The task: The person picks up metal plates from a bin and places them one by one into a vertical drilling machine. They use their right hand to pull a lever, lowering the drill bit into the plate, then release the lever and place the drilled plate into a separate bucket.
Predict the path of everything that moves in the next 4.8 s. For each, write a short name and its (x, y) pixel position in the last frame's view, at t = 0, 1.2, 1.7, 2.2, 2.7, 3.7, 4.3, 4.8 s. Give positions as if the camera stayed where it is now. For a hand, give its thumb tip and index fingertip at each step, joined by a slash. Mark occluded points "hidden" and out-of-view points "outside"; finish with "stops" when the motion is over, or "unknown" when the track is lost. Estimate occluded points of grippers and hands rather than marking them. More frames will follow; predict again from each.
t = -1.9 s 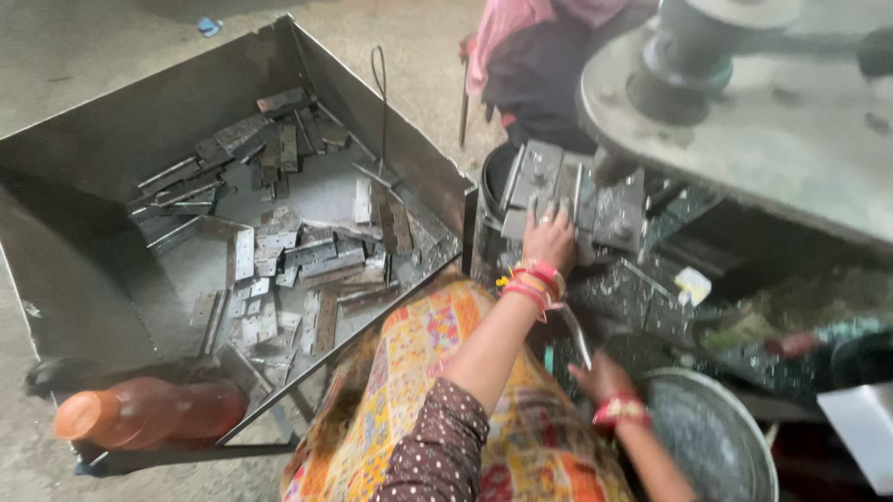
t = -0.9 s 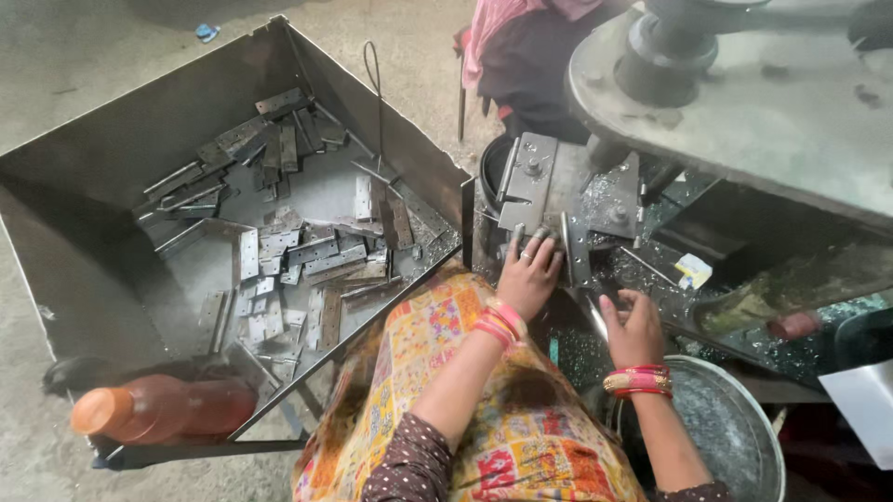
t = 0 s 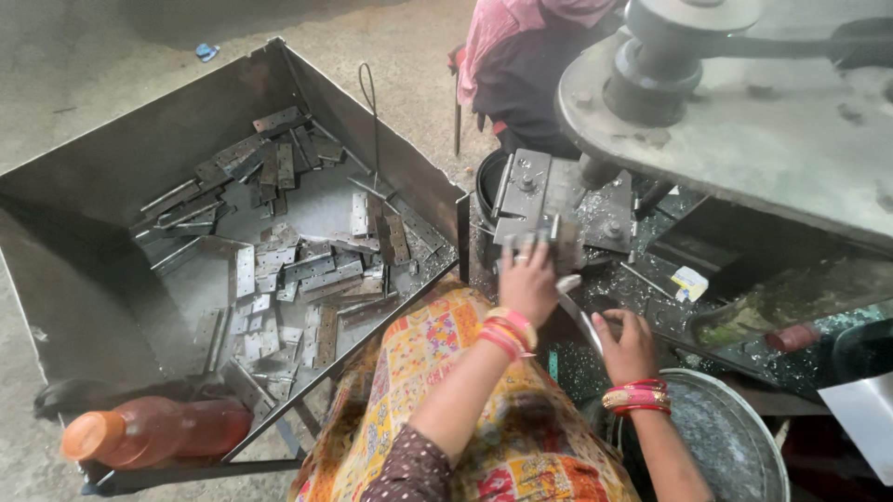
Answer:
steel hinge plate: (554, 243) (557, 223) (561, 212) (562, 197) (565, 189) (566, 175) stops
steel hinge plate: hidden hidden hidden hidden hidden hidden (300, 317) (431, 253)
metal drill press lever: (583, 322) (578, 321) (582, 315) (582, 316) (580, 316) (599, 299) (608, 301) (591, 317)
left hand: (562, 280)/(543, 255) (552, 250)/(549, 235) (564, 246)/(554, 224) (564, 235)/(559, 219) (557, 230)/(557, 212) (336, 296)/(318, 275) (294, 310)/(290, 307) (406, 270)/(394, 248)
right hand: (596, 316)/(609, 315) (575, 353)/(598, 345) (578, 347)/(601, 341) (575, 350)/(601, 343) (576, 350)/(602, 344) (597, 328)/(625, 335) (604, 331)/(632, 336) (583, 341)/(604, 342)

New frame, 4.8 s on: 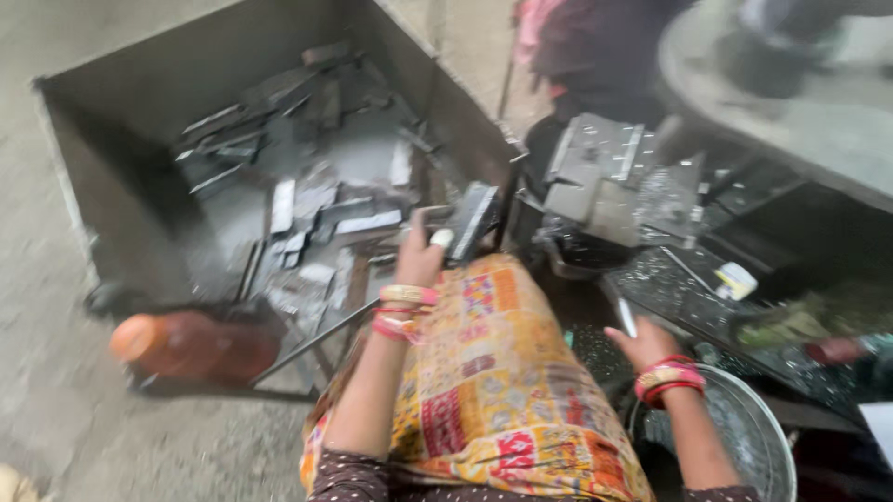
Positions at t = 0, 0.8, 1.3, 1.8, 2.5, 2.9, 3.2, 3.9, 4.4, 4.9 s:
steel hinge plate: (472, 220) (579, 217) (609, 227) (617, 205) (615, 197) (620, 174) (624, 170) (618, 223) (615, 233) (624, 192)
metal drill press lever: (621, 308) (609, 308) (614, 314) (609, 322) (601, 337) (599, 324) (616, 309) (618, 302) (623, 310) (616, 309)
left hand: (444, 234)/(435, 210) (592, 253)/(566, 221) (614, 264)/(593, 242) (610, 233)/(606, 212) (604, 239)/(600, 222) (613, 218)/(609, 199) (611, 215)/(610, 200) (601, 268)/(602, 250) (590, 262)/(600, 243) (630, 217)/(632, 210)
right hand: (609, 332)/(630, 335) (599, 337)/(631, 337) (604, 341)/(630, 339) (598, 350)/(621, 353) (594, 356)/(613, 359) (594, 354)/(614, 356) (604, 339)/(631, 340) (631, 306)/(650, 302) (638, 306)/(652, 305) (630, 311)/(645, 304)

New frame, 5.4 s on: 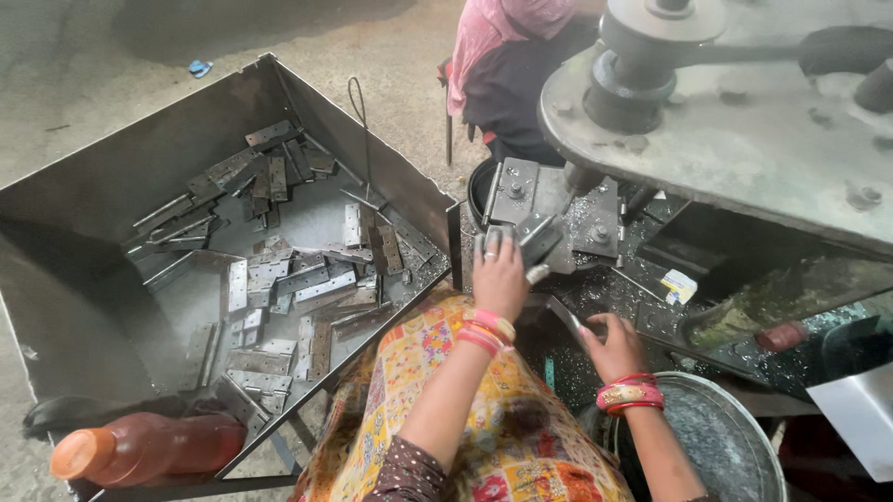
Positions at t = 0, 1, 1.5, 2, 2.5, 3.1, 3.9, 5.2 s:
steel hinge plate: (537, 238) (548, 215) (552, 207) (549, 193) (555, 177) stops
rusty steel hinge plate: hidden hidden hidden hidden hidden hidden (328, 302) (379, 295)
metal drill press lever: (567, 318) (573, 324) (576, 326) (571, 325) (600, 320) (600, 310) (596, 308) (582, 321)
left hand: (545, 268)/(511, 236) (549, 251)/(542, 234) (551, 245)/(547, 234) (544, 234)/(542, 221) (489, 264)/(488, 243) (323, 309)/(326, 286) (334, 299)/(314, 271) (368, 303)/(379, 287)
right hand: (583, 328)/(593, 320) (568, 354)/(591, 345) (568, 357)/(589, 351) (565, 353)/(590, 344) (592, 344)/(615, 353) (596, 336)/(618, 344) (594, 335)/(613, 341) (579, 348)/(602, 352)

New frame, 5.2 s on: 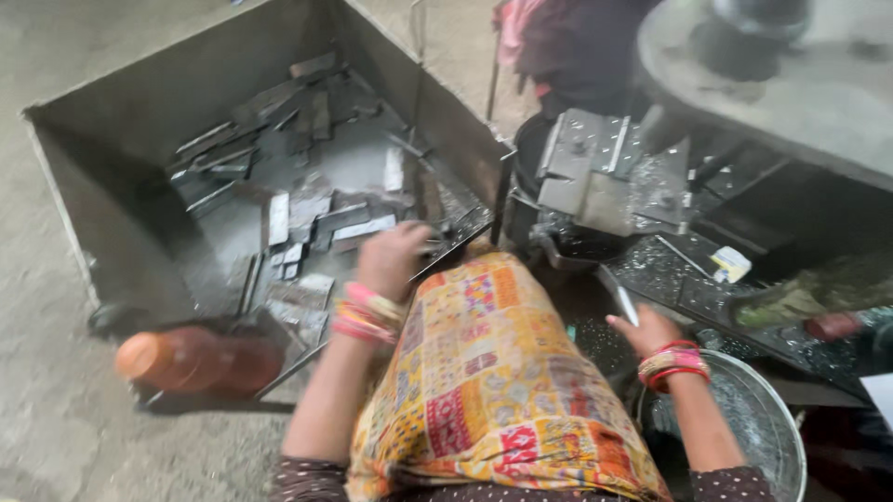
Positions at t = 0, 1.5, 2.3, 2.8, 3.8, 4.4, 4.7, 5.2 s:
rusty steel hinge plate: (426, 243) (614, 177) (617, 156) (620, 157) (595, 195) (614, 201) (613, 190) (618, 173)
metal drill press lever: (619, 296) (608, 319) (621, 296) (620, 297) (628, 303) (603, 319) (619, 302) (620, 297)
left hand: (414, 250)/(427, 235) (608, 218)/(599, 200) (606, 204)/(612, 186) (602, 213)/(604, 193) (598, 221)/(580, 190) (608, 247)/(606, 223) (606, 224)/(604, 205) (608, 212)/(609, 189)
right hand: (614, 322)/(636, 328) (601, 345)/(624, 343) (613, 333)/(638, 333) (620, 317)/(645, 321) (654, 292)/(680, 286) (595, 348)/(624, 340) (606, 335)/(633, 321) (606, 334)/(633, 325)

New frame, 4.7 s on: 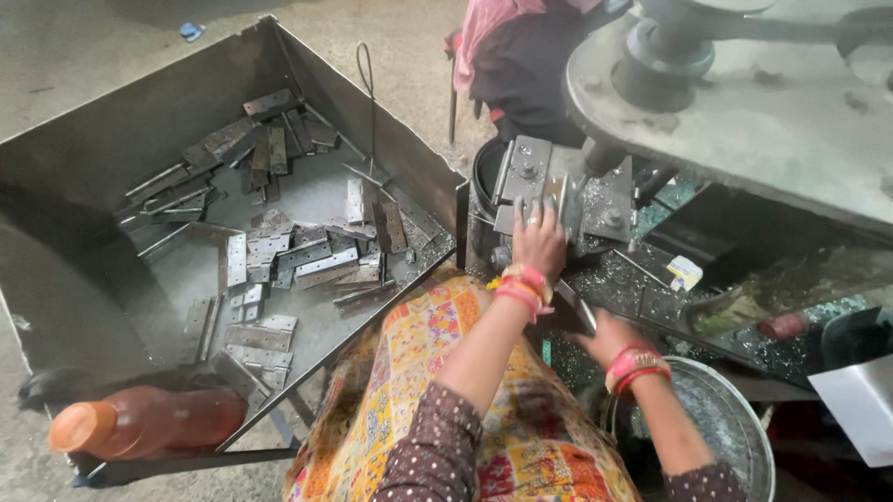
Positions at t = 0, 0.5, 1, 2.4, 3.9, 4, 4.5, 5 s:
rusty steel hinge plate: (561, 204) (565, 186) (567, 171) (568, 161) stops
dark steel hinge plate: hidden hidden hidden hidden (375, 266) (426, 216) (555, 219) (567, 212)
metal drill press lever: (580, 308) (581, 304) (582, 302) (605, 288) (582, 301) (583, 306) (580, 310) (576, 331)
left hand: (558, 236)/(555, 218) (559, 224)/(558, 202) (559, 214)/(557, 202) (281, 318)/(262, 311) (368, 280)/(368, 260) (423, 240)/(424, 220) (551, 266)/(535, 234) (563, 253)/(560, 233)
right hand: (571, 342)/(596, 326) (571, 341)/(596, 330) (572, 339)/(599, 332) (605, 314)/(634, 323) (577, 328)/(602, 328) (575, 330)/(601, 328) (573, 335)/(599, 332) (573, 357)/(597, 354)

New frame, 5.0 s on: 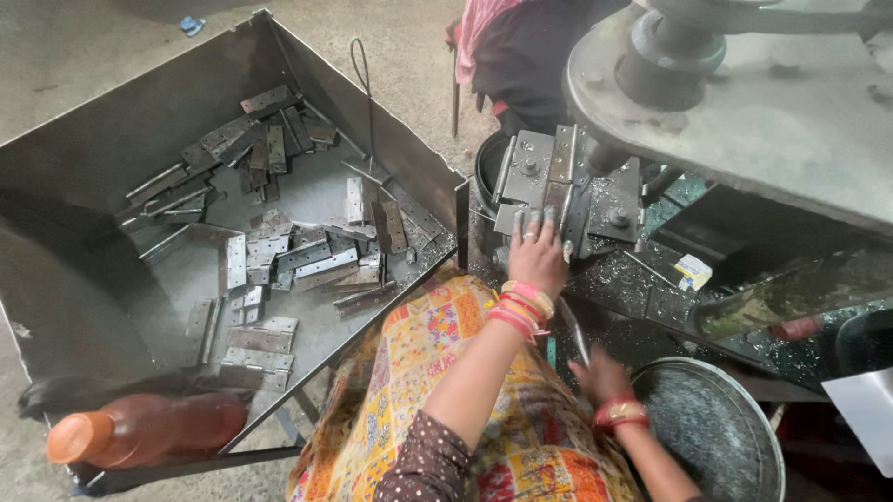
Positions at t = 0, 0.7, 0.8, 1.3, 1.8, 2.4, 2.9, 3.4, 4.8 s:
dark steel hinge plate: (564, 213) (565, 190) (566, 197) (569, 184) (573, 177) (550, 244) (540, 207) (560, 211) (566, 177)
metal drill press lever: (573, 332) (578, 323) (582, 315) (581, 317) (583, 328) (583, 314) (583, 314) (566, 326) (580, 312)
left hand: (559, 254)/(556, 234) (561, 237)/(557, 222) (562, 235)/(558, 217) (561, 223)/(560, 209) (561, 212)/(561, 207) (560, 257)/(560, 245) (528, 227)/(521, 208) (563, 242)/(549, 222) (557, 218)/(555, 208)
right hand: (570, 358)/(595, 355) (571, 355)/(592, 353) (577, 345)/(600, 340) (573, 346)/(599, 341) (576, 352)/(601, 349) (603, 302)/(621, 297) (601, 306)/(619, 300) (566, 345)/(595, 328) (573, 347)/(601, 343)

